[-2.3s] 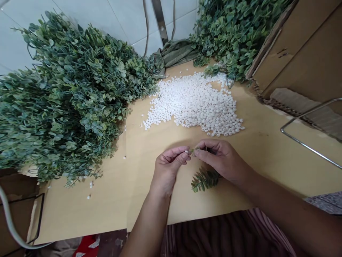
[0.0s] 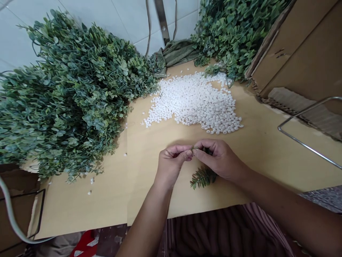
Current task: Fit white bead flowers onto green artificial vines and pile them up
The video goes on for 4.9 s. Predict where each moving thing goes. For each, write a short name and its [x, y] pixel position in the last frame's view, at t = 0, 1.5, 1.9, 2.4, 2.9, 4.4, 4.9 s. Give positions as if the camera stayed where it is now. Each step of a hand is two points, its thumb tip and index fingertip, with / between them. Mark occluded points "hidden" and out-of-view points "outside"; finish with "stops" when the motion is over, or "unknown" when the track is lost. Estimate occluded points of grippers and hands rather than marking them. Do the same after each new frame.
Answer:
green artificial vine sprig: [203, 170] [215, 177] [217, 167] [200, 172] [198, 167] [203, 167] [202, 169]
white bead flower: hidden [228, 199] [250, 182] [218, 188] [213, 182] [211, 180] [214, 183]
left hand: [196, 150]/[193, 149] [206, 165]/[200, 161] [189, 159]/[188, 158] [151, 131]/[151, 129] [152, 128]/[152, 129] [195, 159]/[196, 154] [199, 159]/[195, 154]
right hand: [193, 151]/[192, 159] [206, 171]/[202, 171] [221, 160]/[216, 158] [196, 161]/[204, 172] [199, 154]/[207, 168] [201, 161]/[207, 170] [201, 160]/[204, 171]

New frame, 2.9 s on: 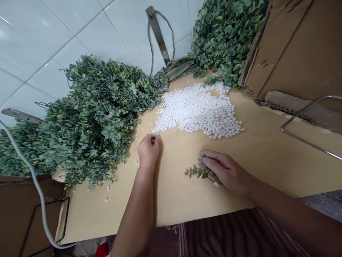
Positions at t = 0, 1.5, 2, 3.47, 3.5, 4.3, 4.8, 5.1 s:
green artificial vine sprig: [202, 171] [206, 171] [206, 173] [206, 175] [206, 175] [214, 166] stops
white bead flower: [216, 184] [215, 183] [218, 185] [218, 187] [218, 187] [223, 181] [218, 185] [218, 187]
white bead flower: hidden [198, 160] [199, 161] hidden hidden [212, 153] [207, 162] [207, 160]
left hand: [159, 137]/[159, 138] [199, 163]/[199, 159] [202, 163]/[198, 159] [205, 165]/[202, 163] [206, 165]/[202, 163] [202, 169]/[199, 163] [202, 166]/[198, 166] [182, 150]/[181, 149]
right hand: [201, 159]/[210, 171] [204, 165]/[210, 173] [204, 164]/[208, 175] [205, 167]/[211, 176] [205, 166]/[211, 176] [204, 159]/[209, 164] [205, 167]/[203, 169] [206, 166]/[205, 170]

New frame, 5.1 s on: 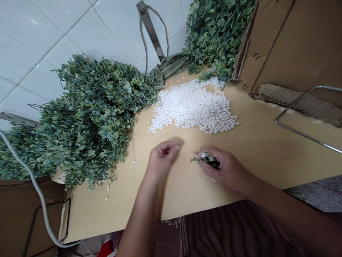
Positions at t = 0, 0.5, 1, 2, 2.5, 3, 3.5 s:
white bead flower: [203, 155] [204, 156] [208, 156] [212, 158] stops
white bead flower: hidden hidden [190, 153] [194, 157] [196, 157] [197, 158] hidden
left hand: [179, 146]/[177, 145] [157, 131]/[159, 131] [192, 155]/[190, 151] [197, 159]/[195, 156] [199, 160]/[195, 156] [201, 161]/[197, 158] [206, 162]/[201, 160]
right hand: [201, 160]/[201, 164] [198, 159]/[199, 165] [202, 158]/[202, 165] [202, 160]/[203, 166] [203, 160]/[204, 166] [204, 161]/[207, 169] [204, 162]/[208, 170]

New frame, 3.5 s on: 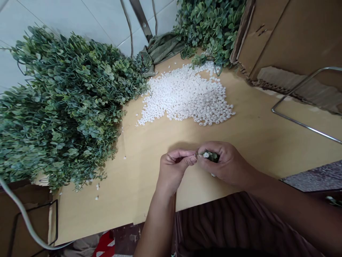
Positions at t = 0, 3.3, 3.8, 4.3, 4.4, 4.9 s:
green artificial vine sprig: hidden hidden [98, 106] [163, 145] [186, 155] [195, 158]
left hand: [201, 157]/[195, 154] [115, 118]/[119, 110] [99, 102]/[105, 106] [161, 137]/[164, 135] [185, 149]/[185, 143] [197, 154]/[186, 147]

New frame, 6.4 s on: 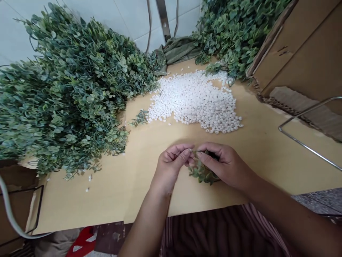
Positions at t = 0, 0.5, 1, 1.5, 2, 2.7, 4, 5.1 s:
left hand: [194, 150]/[193, 147] [195, 153]/[191, 153] [195, 153]/[190, 144] [194, 152]/[190, 148] [196, 155]/[191, 150] [200, 155]/[193, 151] [199, 156]/[193, 151] [199, 153]/[195, 149]
right hand: [197, 154]/[195, 163] [197, 154]/[196, 163] [197, 155]/[198, 164] [197, 155]/[199, 163] [199, 155]/[199, 164] [201, 156]/[201, 165] [201, 155]/[205, 165] [197, 155]/[199, 163]

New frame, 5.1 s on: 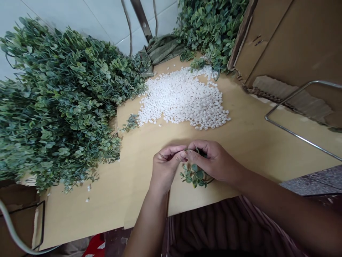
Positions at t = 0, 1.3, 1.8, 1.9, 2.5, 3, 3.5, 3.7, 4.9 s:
green artificial vine sprig: [194, 171] [195, 175] [190, 167] [192, 164] [191, 165] [193, 166] stops
white bead flower: hidden [188, 200] [176, 179] [179, 176] [180, 178] [183, 180] stops
white bead flower: hidden hidden hidden hidden [179, 150] [182, 153] [183, 152] [183, 153] [186, 153]
left hand: [187, 153]/[184, 148] [183, 148]/[188, 144] [157, 126]/[162, 124] [162, 128]/[165, 127] [181, 152]/[179, 147] [186, 155]/[182, 150] [186, 155]/[183, 150] [186, 155]/[183, 150] [191, 153]/[188, 151]
right hand: [185, 154]/[189, 162] [187, 158]/[187, 163] [189, 151]/[190, 160] [190, 149]/[189, 157] [187, 155]/[191, 165] [190, 157]/[195, 165] stops

